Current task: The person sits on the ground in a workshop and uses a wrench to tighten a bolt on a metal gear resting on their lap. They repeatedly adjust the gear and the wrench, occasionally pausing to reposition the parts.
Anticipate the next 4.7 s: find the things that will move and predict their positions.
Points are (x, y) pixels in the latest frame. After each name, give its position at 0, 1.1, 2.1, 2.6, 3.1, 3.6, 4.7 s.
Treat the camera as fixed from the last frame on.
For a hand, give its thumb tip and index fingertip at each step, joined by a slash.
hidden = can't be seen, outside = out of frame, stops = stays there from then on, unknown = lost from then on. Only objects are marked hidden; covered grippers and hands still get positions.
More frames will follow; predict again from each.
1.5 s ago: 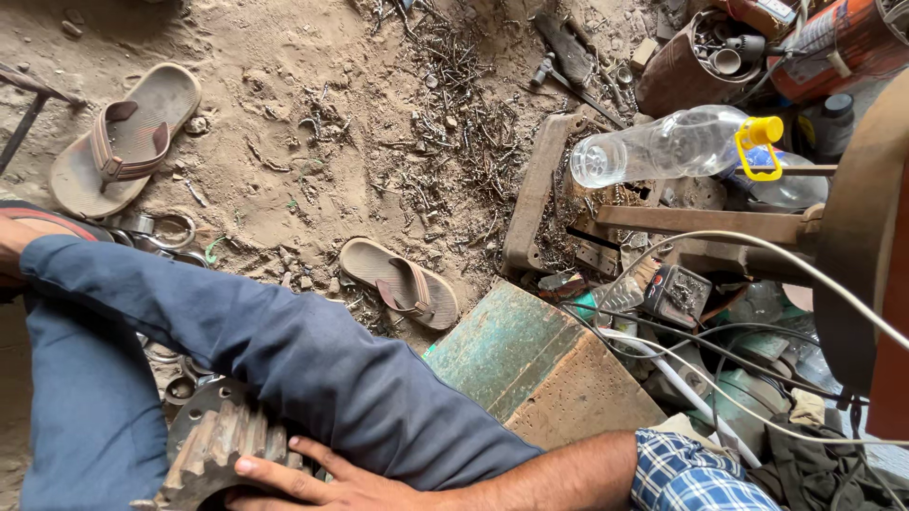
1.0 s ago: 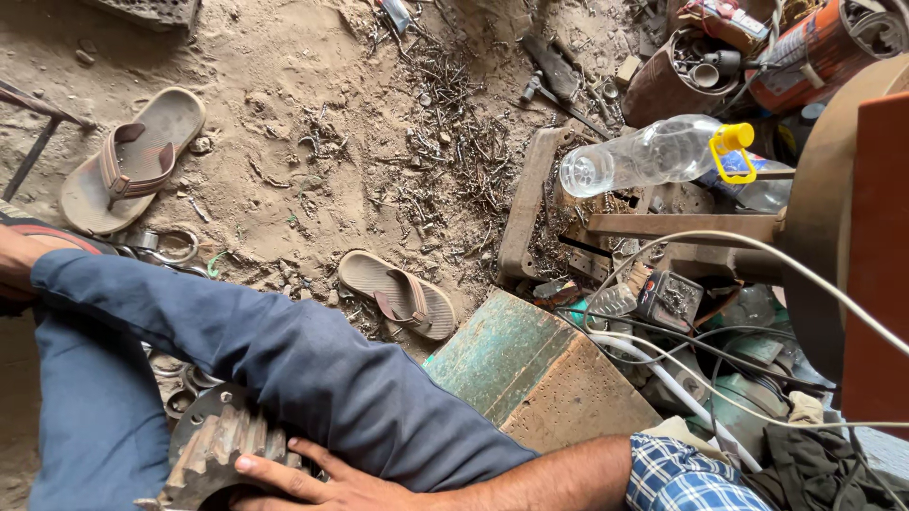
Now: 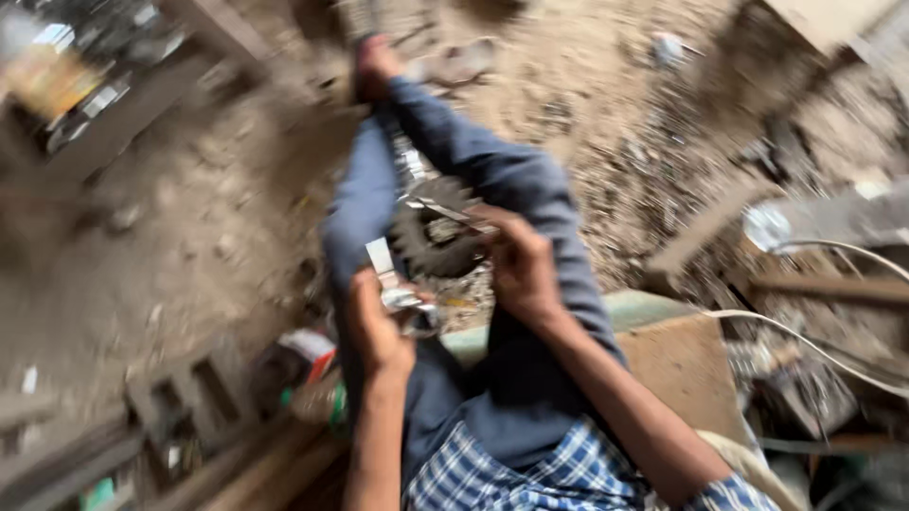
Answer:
metal ring clamp with bolt: (398, 294) (412, 278) (417, 282) (424, 290) (487, 327) (367, 265) (430, 284)
small open-ended wrench: (443, 213) (452, 273) (455, 274) (449, 285) (458, 242) (468, 195) (442, 227)
left hand: (366, 272)/(394, 275) (369, 244)/(413, 234) (383, 251)/(409, 258) (403, 248)/(425, 259) (502, 299)/(512, 283) (354, 261)/(357, 238) (433, 311)/(416, 262)
right hand: (492, 245)/(474, 216) (479, 267)/(469, 263) (475, 267)/(469, 265) (475, 275)/(468, 269) (470, 328)/(470, 315) (506, 232)/(494, 207) (457, 299)/(460, 282)

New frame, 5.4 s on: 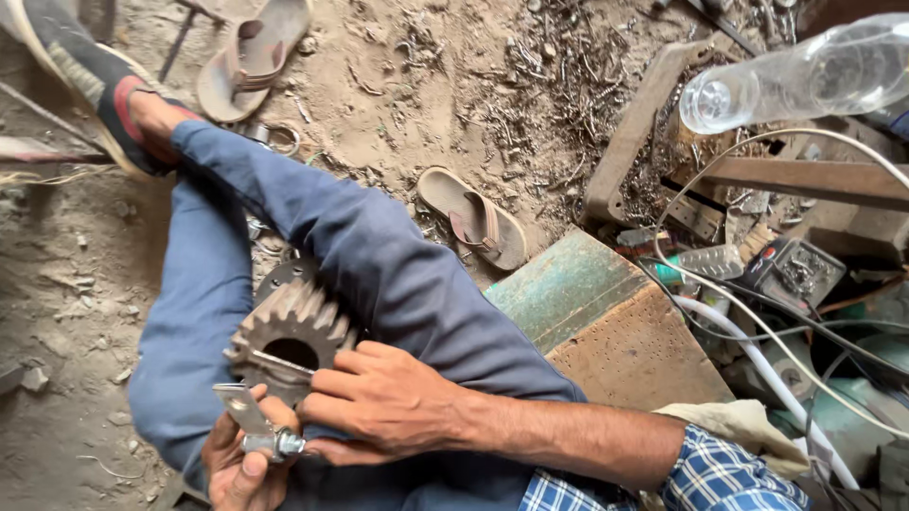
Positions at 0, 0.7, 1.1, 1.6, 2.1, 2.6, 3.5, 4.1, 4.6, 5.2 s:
metal ring clamp with bolt: (264, 430) (290, 403) (291, 395) (285, 359) (282, 345) (233, 412) (325, 325) (326, 326) (305, 360) (293, 392)
left hand: (261, 456)/(257, 391) (301, 422)/(282, 371) (304, 407)/(275, 365) (300, 395)/(268, 347) (294, 375)/(269, 308) (235, 437)/(228, 381) (318, 351)/(309, 311) (316, 348)/(307, 304) (305, 382)/(320, 346) (292, 409)/(303, 372)
right hand: (314, 451)/(328, 415) (334, 432)/(329, 398) (310, 415)/(320, 402) (316, 366)/(321, 362) (316, 372)/(299, 358) (297, 424)/(281, 422) (316, 404)/(310, 396) (325, 428)/(320, 422) (321, 432)/(319, 426) (312, 433)/(329, 421)

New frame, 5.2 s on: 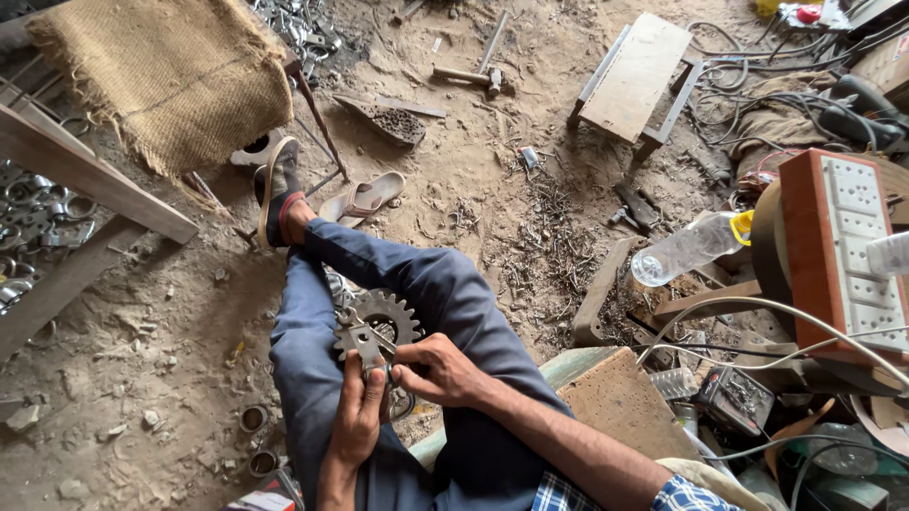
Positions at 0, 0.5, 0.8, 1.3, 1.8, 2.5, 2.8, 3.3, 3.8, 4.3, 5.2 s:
metal ring clamp with bolt: (374, 363) (364, 360) (360, 357) (365, 361) (346, 363) (338, 365) (364, 367) (376, 369) (348, 348) (352, 345) (377, 373)
small open-ended wrench: (379, 336) (379, 336) (379, 336) (379, 336) (378, 337) (398, 349) (393, 352) (396, 386) (388, 346) (393, 336) (414, 386)
left hand: (374, 370)/(381, 355) (370, 368)/(375, 360) (366, 364)/(370, 349) (359, 367)/(361, 342) (326, 366)/(346, 350) (313, 360)/(334, 357) (343, 360)/(360, 356) (358, 358)/(379, 353) (330, 347)/(344, 338) (353, 349)/(359, 337) (373, 353)/(388, 352)
right hand: (396, 373)/(405, 375) (387, 370)/(384, 359) (385, 367)/(379, 353) (387, 379)/(383, 361) (383, 363)/(375, 330) (411, 336)/(399, 329) (399, 366)/(396, 347) (397, 381)/(389, 362) (398, 361)/(398, 334) (403, 340)/(398, 317) (435, 398)/(420, 381)

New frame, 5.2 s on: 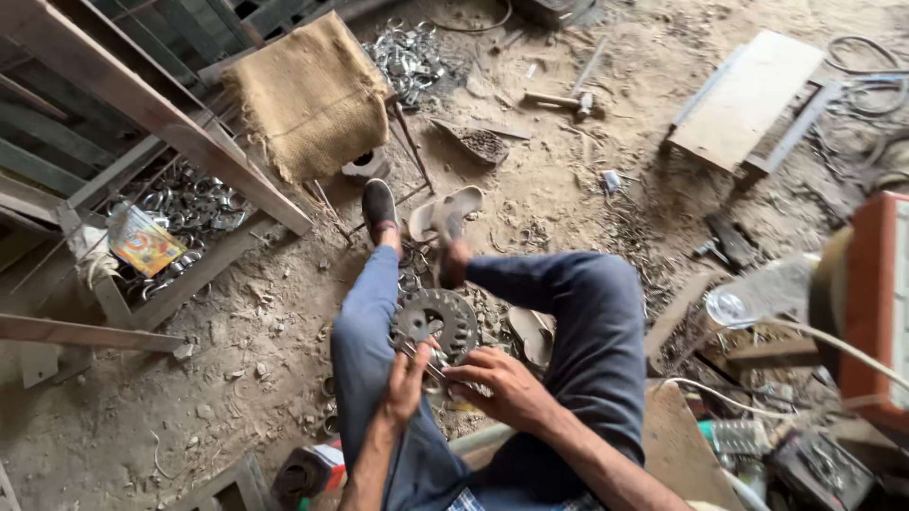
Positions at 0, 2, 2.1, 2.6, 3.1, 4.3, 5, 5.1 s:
metal ring clamp with bolt: (423, 361) (397, 350) (396, 350) (400, 353) (377, 314) (310, 118) stops
small open-ended wrench: (449, 376) (380, 367) (379, 368) (383, 371) hidden (291, 146) (282, 145) (281, 147)
white charging cable: (824, 335) outside outside outside hidden hidden hidden hidden
left hand: (421, 343)/(435, 345) (387, 348)/(400, 345) (389, 346)/(402, 345) (395, 350)/(406, 349) (361, 313)/(379, 310) (293, 103)/(311, 124) (299, 111)/(318, 137) (300, 113)/(318, 138)
right hand: (461, 388)/(450, 370) outside outside outside (819, 409)/(843, 391) (404, 117)/(396, 100) (413, 126)/(397, 107) (413, 129)/(396, 108)

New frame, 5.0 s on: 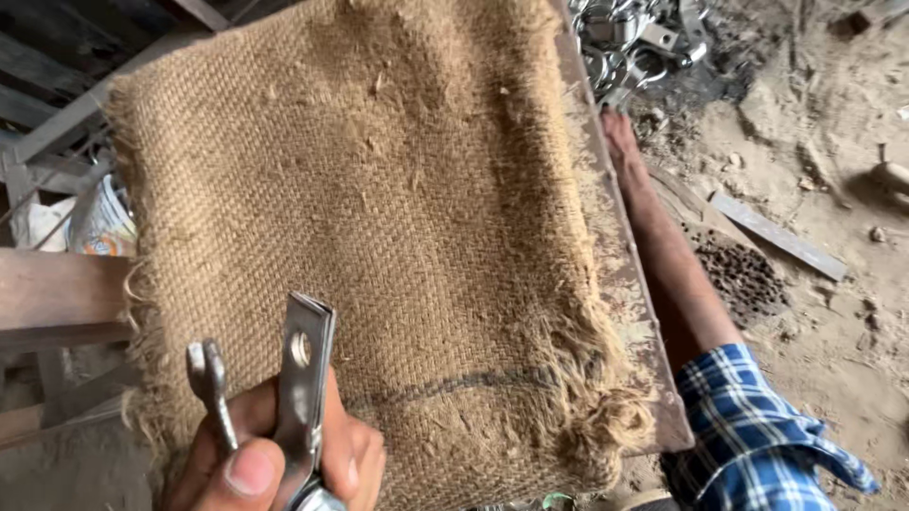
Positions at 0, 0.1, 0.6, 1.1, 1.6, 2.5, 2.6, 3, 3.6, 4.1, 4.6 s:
metal ring clamp with bolt: (303, 433) (299, 430) (283, 419) (289, 451) (362, 326) outside outside outside outside outside outside
small open-ended wrench: (222, 423) (219, 422) (202, 426) (205, 440) (329, 350) hidden hidden hidden hidden hidden outside
left hand: (256, 449)/(331, 473) (261, 442)/(332, 465) (241, 469)/(316, 476) (232, 477)/(316, 484) (321, 309)/(390, 317) outside outside outside outside outside outside
right hand: (592, 149)/(576, 100) (589, 155)/(574, 102) (582, 158)/(577, 102) (597, 93)/(587, 90) (894, 466)/(840, 492) unknown

